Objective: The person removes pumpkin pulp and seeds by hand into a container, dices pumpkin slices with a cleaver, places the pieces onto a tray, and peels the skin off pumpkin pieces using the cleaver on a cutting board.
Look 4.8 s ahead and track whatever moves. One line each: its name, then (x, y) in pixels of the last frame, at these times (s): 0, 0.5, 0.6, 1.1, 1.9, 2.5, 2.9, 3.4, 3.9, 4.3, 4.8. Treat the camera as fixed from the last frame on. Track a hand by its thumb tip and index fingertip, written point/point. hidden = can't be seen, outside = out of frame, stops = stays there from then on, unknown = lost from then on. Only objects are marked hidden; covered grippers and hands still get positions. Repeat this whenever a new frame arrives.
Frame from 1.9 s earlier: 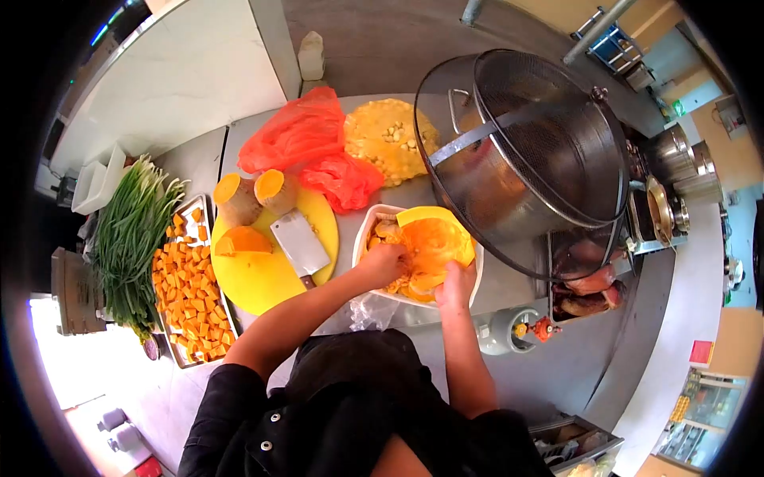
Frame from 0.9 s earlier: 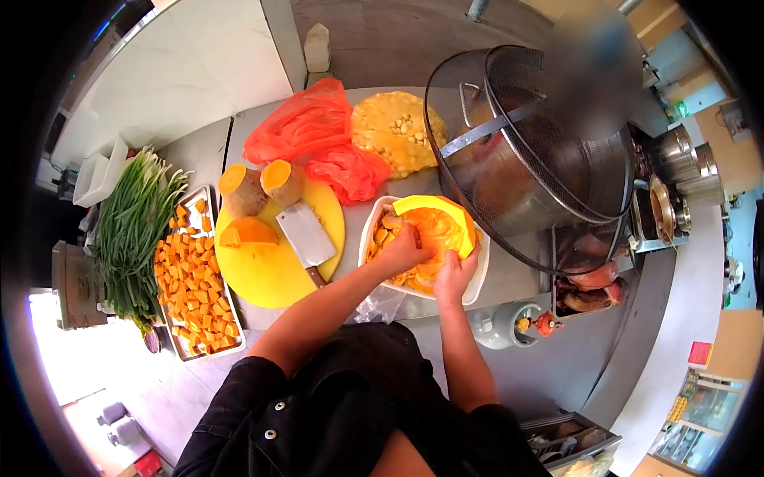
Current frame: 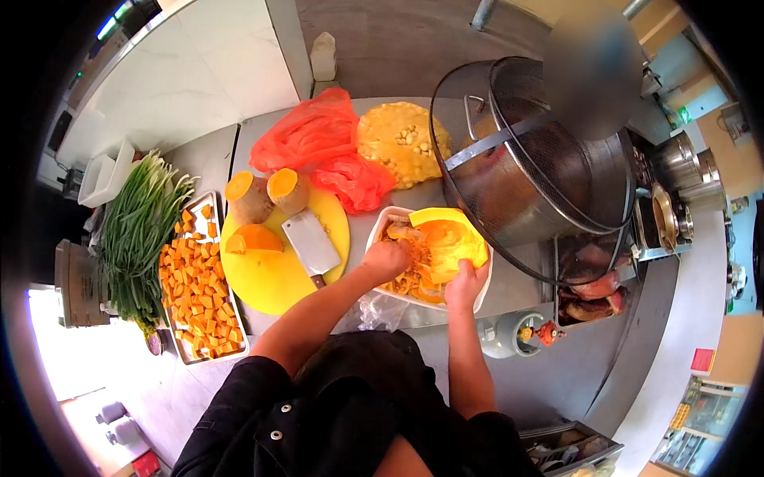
steel cleaver with wooden handle: (312, 246) (312, 246) (312, 246) (312, 246) (312, 246) (312, 246) (312, 246) (312, 246) (312, 246) (305, 231) (313, 250)
large hollowed pumpkin section: (451, 242) (455, 244) (452, 245) (473, 247) (494, 285) (424, 308) (341, 315) (277, 284) (243, 275) stops
left hand: (408, 256)/(400, 252) (431, 239)/(428, 240) (432, 240)/(424, 244) (419, 256)/(417, 252) (431, 272)/(431, 258) (264, 261)/(259, 253) (261, 269)/(261, 261) (243, 277)/(246, 273) (273, 276)/(276, 270) (321, 278)/(321, 244) (246, 265)/(247, 253)
right hand: (461, 260)/(478, 241) (462, 263)/(480, 244) (459, 265)/(479, 244) (472, 269)/(490, 251) (494, 308)/(499, 288) (437, 332)/(435, 303) (345, 339)/(357, 310) (285, 298)/(282, 271) (288, 299)/(290, 278) (322, 292)/(326, 277) (313, 298)/(324, 289)

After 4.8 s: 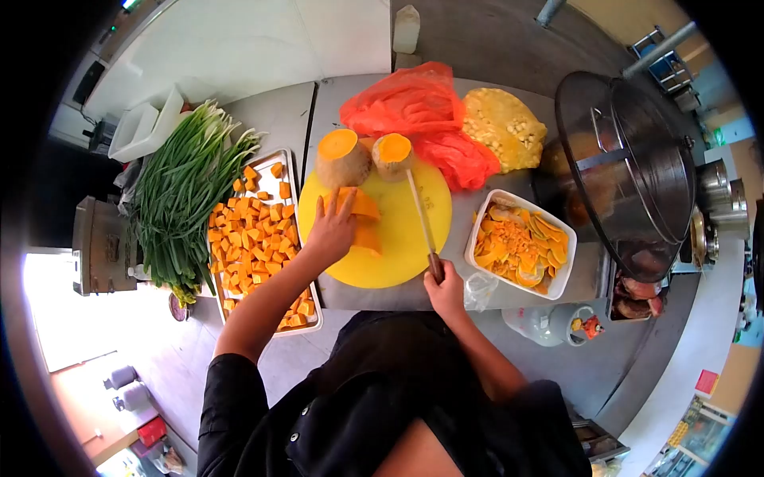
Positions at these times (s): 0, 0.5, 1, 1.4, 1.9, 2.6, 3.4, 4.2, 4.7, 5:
steel cleaver with wooden handle: (424, 223) (408, 227) (439, 238) (443, 219) (424, 235) (461, 251) (416, 239) (418, 237) (415, 236) (425, 234)
large hollowed pumpkin section: (363, 240) (363, 240) (363, 240) (363, 240) (363, 240) (363, 240) (363, 240) (363, 240) (333, 246) (357, 221)
curved peeled pumpkin wedge: (355, 205) (345, 211) (334, 213) (331, 212) (331, 212) (335, 213) (337, 212) (327, 207) (309, 201) (309, 201)
left hand: (349, 231)/(349, 218) (340, 240)/(340, 227) (327, 247)/(340, 226) (410, 232)/(389, 204) (416, 218)/(406, 200) (325, 232)/(322, 209) (330, 221)/(334, 216) (317, 206)/(323, 191) (312, 258)/(319, 230) (351, 242)/(337, 227)
right hand: (426, 272)/(436, 264) (421, 272)/(427, 266) (447, 271)/(442, 279) (447, 251)/(448, 262) (429, 274)/(431, 284) (469, 300)/(476, 300) (423, 282)/(436, 283) (423, 282)/(437, 283) (427, 280)/(431, 273) (436, 273)/(442, 265)

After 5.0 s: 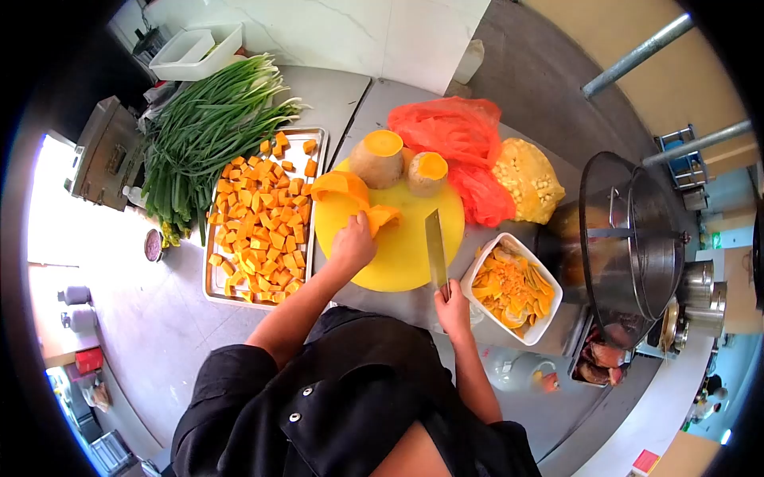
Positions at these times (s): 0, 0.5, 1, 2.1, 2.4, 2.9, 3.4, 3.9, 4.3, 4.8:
steel cleaver with wooden handle: (436, 253) (440, 257) (438, 251) (394, 246) (382, 253) (368, 250) (359, 249) (396, 247) (454, 261) (448, 264)
large hollowed pumpkin section: (377, 221) (395, 260) (387, 246) (388, 259) (381, 266) (373, 257) (368, 251) (370, 245) (376, 246) hidden
left hand: (368, 238)/(359, 220) (378, 262)/(371, 256) (371, 256)/(356, 249) (369, 276)/(354, 272) (370, 275)/(355, 272) (361, 271)/(346, 264) (356, 263)/(340, 259) (361, 257)/(346, 254) (362, 263)/(347, 238) (412, 253)/(435, 215)
right hand: (438, 291)/(445, 285) (443, 293)/(450, 287) (445, 288)/(453, 288) (421, 282)/(428, 274) (406, 281)/(414, 275) (400, 283)/(407, 274) (386, 277)/(391, 263) (413, 283)/(421, 275) (446, 299)/(456, 300) (437, 297)/(446, 302)

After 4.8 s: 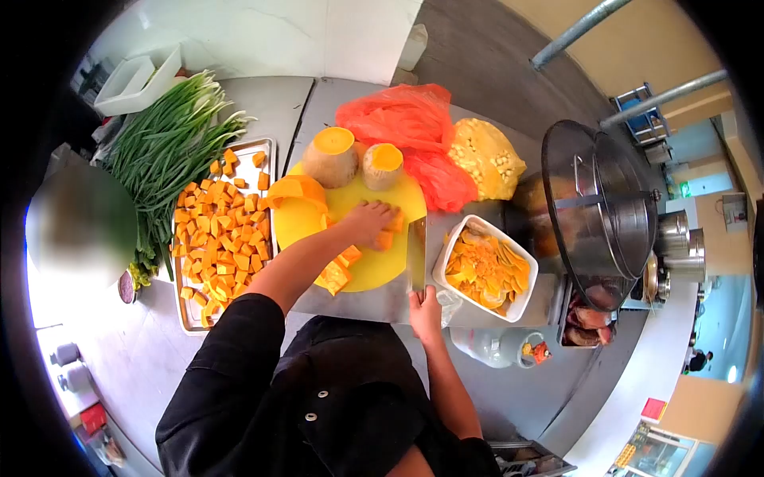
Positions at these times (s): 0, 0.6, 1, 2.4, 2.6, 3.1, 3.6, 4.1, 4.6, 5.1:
steel cleaver with wooden handle: (417, 256) (391, 221) (375, 225) (393, 251) (396, 255) (259, 262) (340, 246) (407, 262) (414, 262) (414, 254)
left hand: (379, 251)/(396, 208) (364, 242)/(370, 221) (354, 241)/(359, 226) (404, 233)/(399, 201) (411, 228)/(410, 196) (240, 239)/(215, 219) (231, 230)/(218, 218) (343, 236)/(347, 223) (373, 249)/(376, 240) (381, 248)/(384, 238)
right hand: (411, 292)/(421, 295) (390, 260)/(399, 256) (378, 263)/(388, 259) (392, 270)/(394, 274) (393, 268)/(396, 272) (274, 286)/(289, 285) (356, 289)/(362, 288) (407, 296)/(415, 302) (412, 298)/(422, 304) (418, 293)/(429, 293)

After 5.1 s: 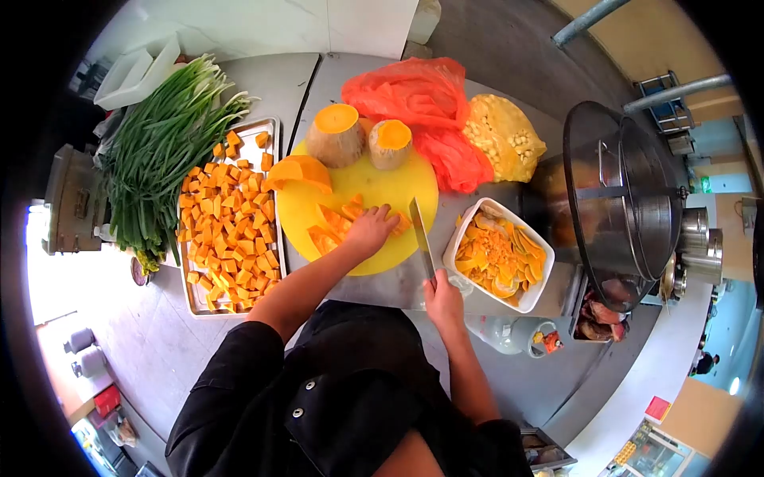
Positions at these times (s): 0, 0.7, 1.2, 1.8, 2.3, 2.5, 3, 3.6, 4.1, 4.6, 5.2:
steel cleaver with wooden handle: (421, 240) (406, 230) (410, 248) (394, 233) (369, 219) (365, 227) (352, 227) (330, 238) (319, 242) (332, 234) (343, 228)
left hand: (387, 232)/(391, 220) (388, 236)/(391, 227) (410, 229)/(411, 217) (330, 262)/(352, 240) (348, 262)/(343, 229) (331, 264)/(321, 234) (329, 258)/(317, 241) (331, 254)/(320, 239) (316, 265)/(306, 250) (319, 251)/(312, 241) (321, 248)/(315, 233)
right hand: (425, 281)/(436, 282) (418, 272)/(428, 272) (408, 278)/(411, 280) (402, 275)/(416, 281) (391, 258)/(403, 252) (385, 272)/(397, 267) (371, 266)/(382, 263) (355, 275)/(365, 271) (346, 279)/(357, 274) (353, 272)/(365, 271) (360, 272)/(372, 272)

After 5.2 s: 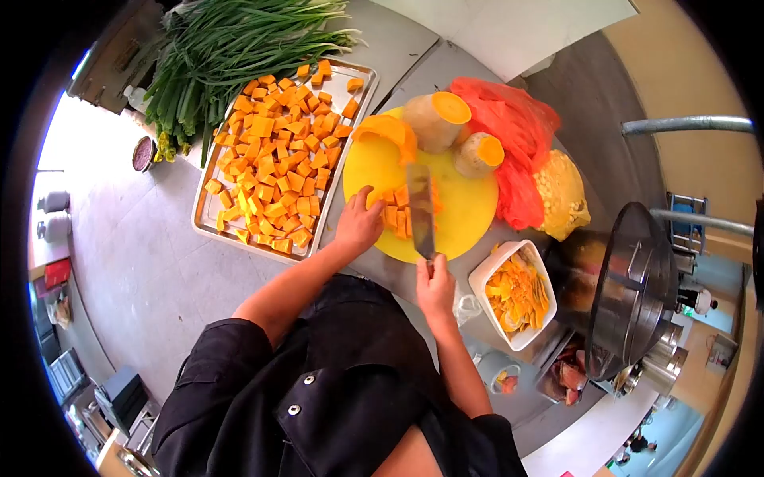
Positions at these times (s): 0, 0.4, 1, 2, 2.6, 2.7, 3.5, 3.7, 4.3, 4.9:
steel cleaver with wooden handle: (420, 213) (471, 247) (484, 231) (462, 248) (416, 250) (411, 252) (432, 241) (458, 251) (371, 215) (457, 220)
curved peeled pumpkin wedge: (389, 132) (389, 132) (389, 132) (389, 132) (389, 132) (389, 132) (389, 132) (389, 132) (389, 132) (413, 173)
left hand: (380, 220)/(381, 203) (416, 223)/(419, 208) (453, 206)/(450, 203) (428, 249)/(449, 209) (430, 230)/(441, 205) (429, 228)/(439, 204) (396, 202)/(402, 189) (449, 201)/(455, 179) (333, 162)/(319, 143) (393, 182)/(396, 161)
right hand: (419, 261)/(429, 266) (456, 281)/(462, 292) (469, 270)/(478, 272) (451, 278)/(449, 281) (412, 260)/(415, 263) (407, 260)/(410, 262) (422, 278)/(427, 282) (445, 278)/(445, 283) (385, 262)/(394, 267) (447, 267)/(457, 268)

